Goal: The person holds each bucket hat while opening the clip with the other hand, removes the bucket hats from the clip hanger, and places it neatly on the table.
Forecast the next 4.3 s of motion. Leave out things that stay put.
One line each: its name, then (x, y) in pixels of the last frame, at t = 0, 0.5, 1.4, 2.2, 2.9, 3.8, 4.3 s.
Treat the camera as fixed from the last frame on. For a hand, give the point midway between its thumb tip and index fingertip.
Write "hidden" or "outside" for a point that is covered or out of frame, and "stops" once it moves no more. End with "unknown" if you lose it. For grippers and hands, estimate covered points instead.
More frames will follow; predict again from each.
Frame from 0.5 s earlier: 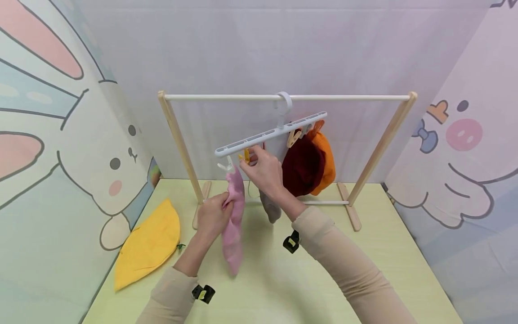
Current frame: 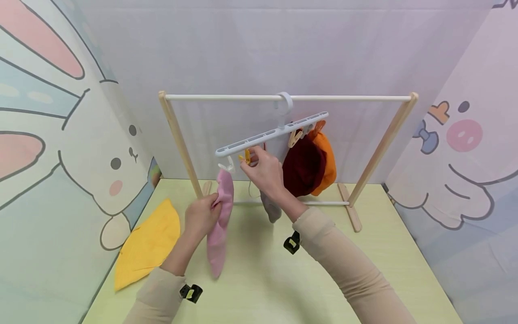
pink bucket hat: (220, 223) (210, 224) (194, 223) (193, 229) (214, 220) (207, 237) (207, 241)
left hand: (218, 206) (208, 204) (193, 199) (198, 203) (216, 210) (226, 226) (236, 238)

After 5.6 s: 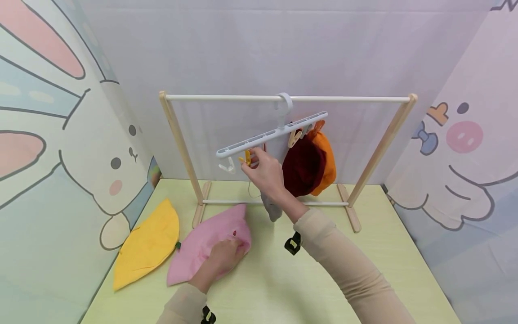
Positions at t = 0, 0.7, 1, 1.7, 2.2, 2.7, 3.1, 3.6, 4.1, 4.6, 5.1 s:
left hand: (245, 251) (241, 255) (240, 255) (239, 255) (240, 254) (241, 256) (243, 253) (244, 244) (246, 234) (246, 225) (250, 209)
right hand: (245, 159) (244, 159) (244, 158) (242, 155) (240, 155) (240, 153) (241, 153) (247, 153) (251, 152) (258, 153) (263, 153)

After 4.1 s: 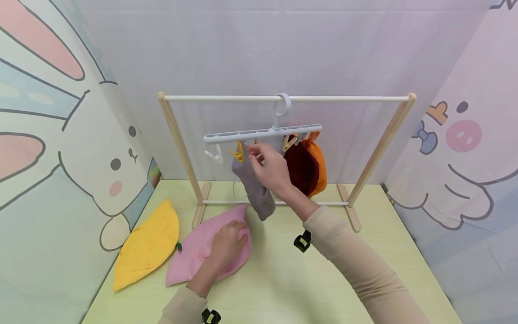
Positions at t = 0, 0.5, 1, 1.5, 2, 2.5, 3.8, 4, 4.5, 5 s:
left hand: (245, 235) (245, 225) (249, 209) (256, 191) (262, 179) (263, 176) (256, 188) (256, 190) (259, 194) (259, 195)
right hand: (249, 153) (257, 153) (261, 153) (266, 152) (269, 151) (268, 151) (256, 148) stops

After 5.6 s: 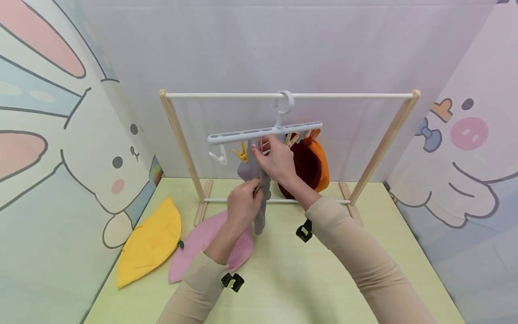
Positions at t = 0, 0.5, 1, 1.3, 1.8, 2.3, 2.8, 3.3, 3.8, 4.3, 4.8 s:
gray bucket hat: (261, 188) (264, 192) (264, 208) (262, 213) (263, 214) (262, 216) (260, 216) (271, 223) (275, 229) (281, 239) (277, 245)
left hand: (259, 192) (259, 191) (259, 193) (258, 194) (261, 196) (261, 197) (260, 198) (270, 203) (275, 209) (280, 217) (271, 220)

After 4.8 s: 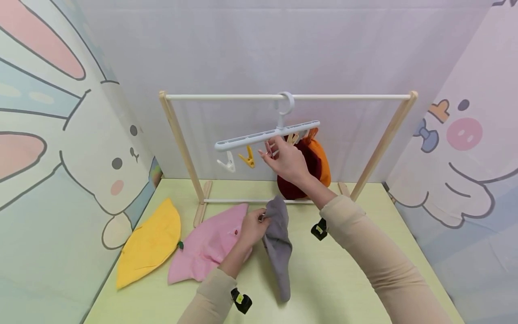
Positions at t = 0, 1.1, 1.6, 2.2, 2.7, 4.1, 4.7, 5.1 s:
left hand: (271, 220) (247, 228) (240, 232) (258, 230) (260, 238) (272, 254) stops

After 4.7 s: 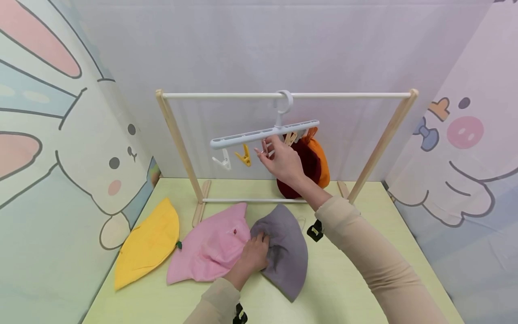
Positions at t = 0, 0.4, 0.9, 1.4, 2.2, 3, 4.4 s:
left hand: (267, 252) (267, 252) (269, 251) (270, 248) (268, 244) (265, 239) (260, 221)
right hand: (259, 150) (258, 149) (256, 147) (256, 147) (265, 149) (280, 152) (304, 154)

